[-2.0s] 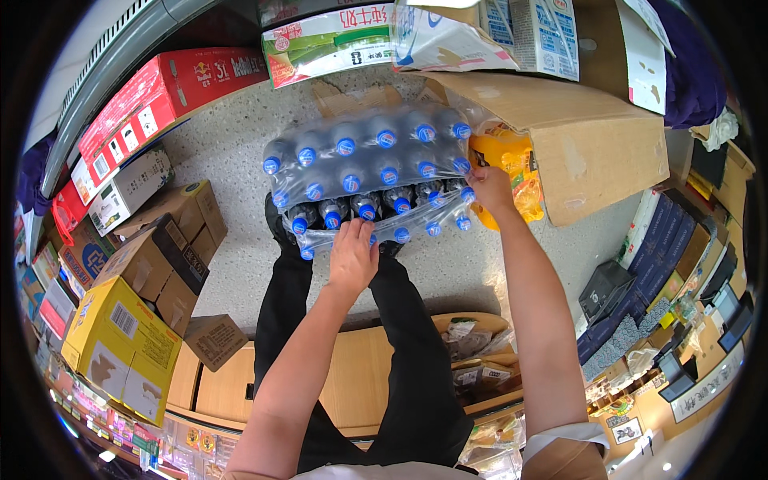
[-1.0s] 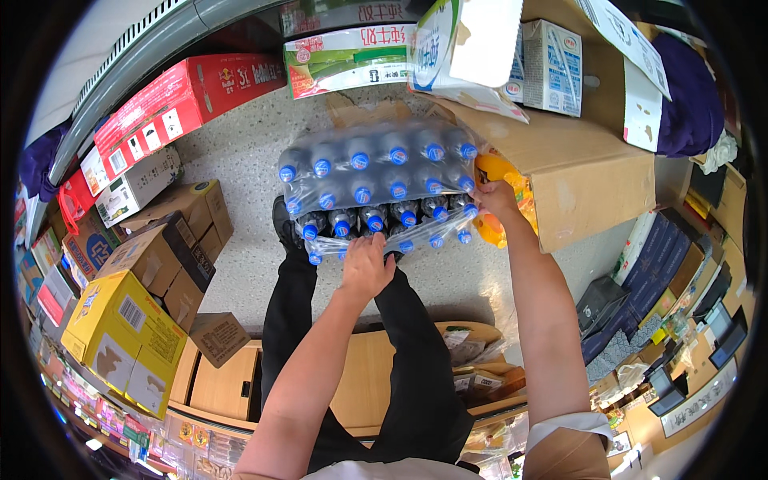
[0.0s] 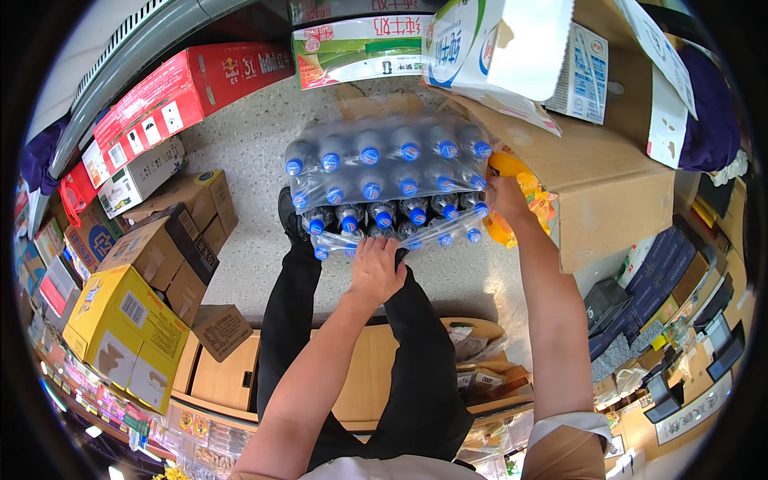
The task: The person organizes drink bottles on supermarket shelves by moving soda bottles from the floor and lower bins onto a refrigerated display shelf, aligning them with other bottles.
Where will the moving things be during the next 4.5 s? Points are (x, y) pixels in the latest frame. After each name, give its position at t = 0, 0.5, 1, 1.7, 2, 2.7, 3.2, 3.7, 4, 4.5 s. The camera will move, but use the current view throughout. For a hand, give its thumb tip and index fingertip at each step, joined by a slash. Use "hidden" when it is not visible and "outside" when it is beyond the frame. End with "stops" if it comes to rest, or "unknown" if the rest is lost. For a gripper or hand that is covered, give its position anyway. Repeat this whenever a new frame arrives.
Pepsi bottle with blue cap: (445, 205) (445, 205) (445, 205) (445, 205) (445, 205) (443, 205) (456, 203) (382, 326) (304, 328) (303, 351)
Pepsi bottle with blue cap: (415, 210) (415, 210) (415, 210) (415, 210) (415, 210) (415, 210) (415, 210) (415, 210) (418, 213) (434, 220)
left hand: (402, 263)/(395, 246) (399, 266)/(395, 244) (386, 266)/(391, 235) (390, 272)/(394, 243) (393, 277)/(397, 247) (380, 310)/(385, 294) (377, 329)/(382, 315) (373, 312)/(403, 309) (293, 319)/(325, 321) (288, 343)/(325, 348)
right hand: (487, 188)/(486, 195) (484, 184)/(490, 188) outside/(298, 474) outside (429, 238)/(433, 227) (443, 208)/(452, 203) (453, 216)/(460, 215) (395, 397)/(420, 390) (423, 213)/(440, 207) (429, 236)/(452, 227)

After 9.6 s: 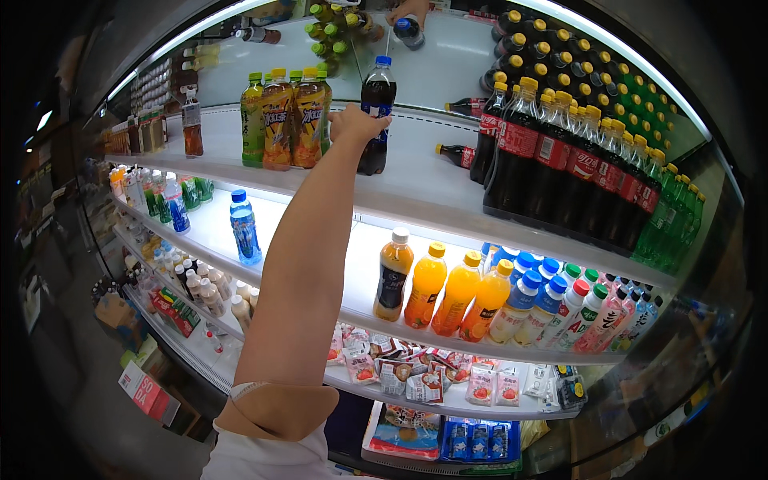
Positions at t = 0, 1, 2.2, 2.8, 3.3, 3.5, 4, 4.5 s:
Pepsi bottle with blue cap: (377, 116) (459, 124) stops
Pepsi bottle with blue cap: hidden hidden hidden (402, 282) (469, 128) (473, 130) stops
left hand: (383, 120)/(354, 118) (464, 133)/(445, 130) (498, 361)/(514, 321) (434, 344)/(403, 292) (485, 145)/(451, 123) (491, 150)/(452, 130) stops
right hand: outside outside outside/(528, 471) (515, 448)/(520, 426) (526, 469)/(523, 460) (535, 478)/(529, 472) stops

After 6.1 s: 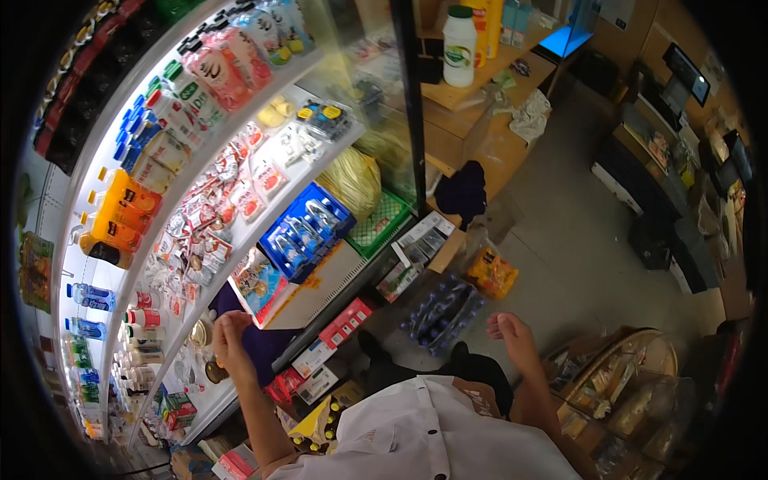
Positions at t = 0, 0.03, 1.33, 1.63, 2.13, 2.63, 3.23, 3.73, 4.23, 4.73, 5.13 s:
Pepsi bottle with blue cap: hidden hidden (451, 330) (450, 322) (415, 355) (398, 377) (389, 372) (365, 328) (358, 352) (309, 371) (257, 366)
Pepsi bottle with blue cap: hidden hidden (435, 330) (435, 330) (435, 330) (446, 342) (446, 329) (391, 316) (384, 354) (345, 365) (316, 338)
left hand: (202, 317)/(218, 309) (233, 321)/(248, 316) (423, 368)/(432, 369) (420, 365)/(428, 367) (412, 349)/(422, 357) (389, 369)/(403, 372) (373, 360)/(387, 359) (356, 318)/(370, 322) (346, 349)/(363, 340) (299, 367)/(313, 363) (253, 370)/(251, 356)
right hand: (500, 313)/(489, 313) (508, 318)/(497, 318) (447, 332)/(449, 323) (446, 327)/(447, 322) (423, 361)/(429, 351) (442, 347)/(445, 332) (454, 343)/(452, 321) (419, 351)/(417, 316) (420, 384)/(399, 350) (358, 382)/(340, 350) (322, 356)/(311, 320)

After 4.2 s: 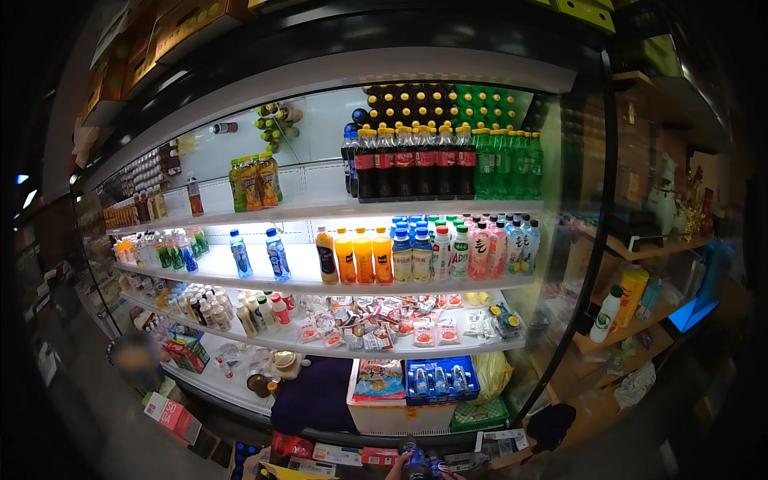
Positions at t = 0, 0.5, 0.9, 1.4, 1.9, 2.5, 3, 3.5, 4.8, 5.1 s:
Pepsi bottle with blue cap: (414, 461) (382, 441) (331, 414) (280, 286) (304, 158) (325, 170) (326, 171) (356, 167) (349, 167) (357, 167)
Pepsi bottle with blue cap: (436, 469) (417, 452) (417, 426) (438, 408) (466, 394) hidden hidden hidden (460, 388) (451, 377)
left hand: (410, 453)/(425, 457) (380, 434)/(391, 440) (330, 412)/(331, 407) (270, 272)/(288, 262) (298, 153)/(310, 157) (316, 171)/(329, 173) (339, 183)/(324, 183) (364, 177)/(361, 183) (354, 170)/(343, 173) (358, 165)/(352, 174)
right hand: outside/(447, 473) (409, 469)/(424, 441) (407, 438)/(424, 415) (430, 416)/(448, 398) (454, 404)/(474, 391) (473, 402)/(494, 394) (471, 410)/(494, 401) (449, 383)/(477, 380) (453, 397)/(478, 380) (444, 399)/(469, 382)

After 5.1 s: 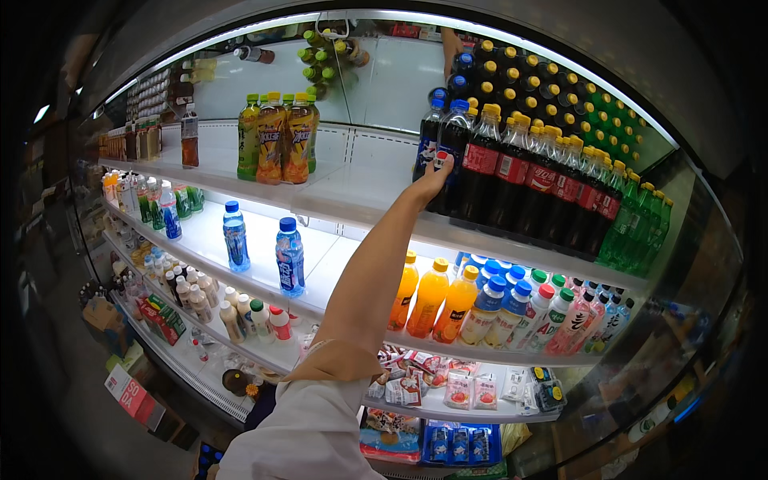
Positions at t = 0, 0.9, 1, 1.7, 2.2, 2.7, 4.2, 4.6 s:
Pepsi bottle with blue cap: (497, 473) (493, 443) (485, 423) (444, 142) (441, 149) (441, 157) stops
left hand: (453, 155)/(429, 163) (469, 470)/(481, 421) (469, 454)/(471, 408) (456, 161)/(427, 137) (449, 168)/(420, 149) (440, 156)/(420, 152) (415, 126)/(401, 137) (431, 126)/(415, 135)
right hand: outside/(514, 479) (491, 443)/(519, 419) (500, 429)/(515, 398) (509, 464)/(506, 454) (511, 464)/(503, 457) (506, 463)/(496, 459) (510, 460)/(504, 458) (514, 467)/(507, 464)

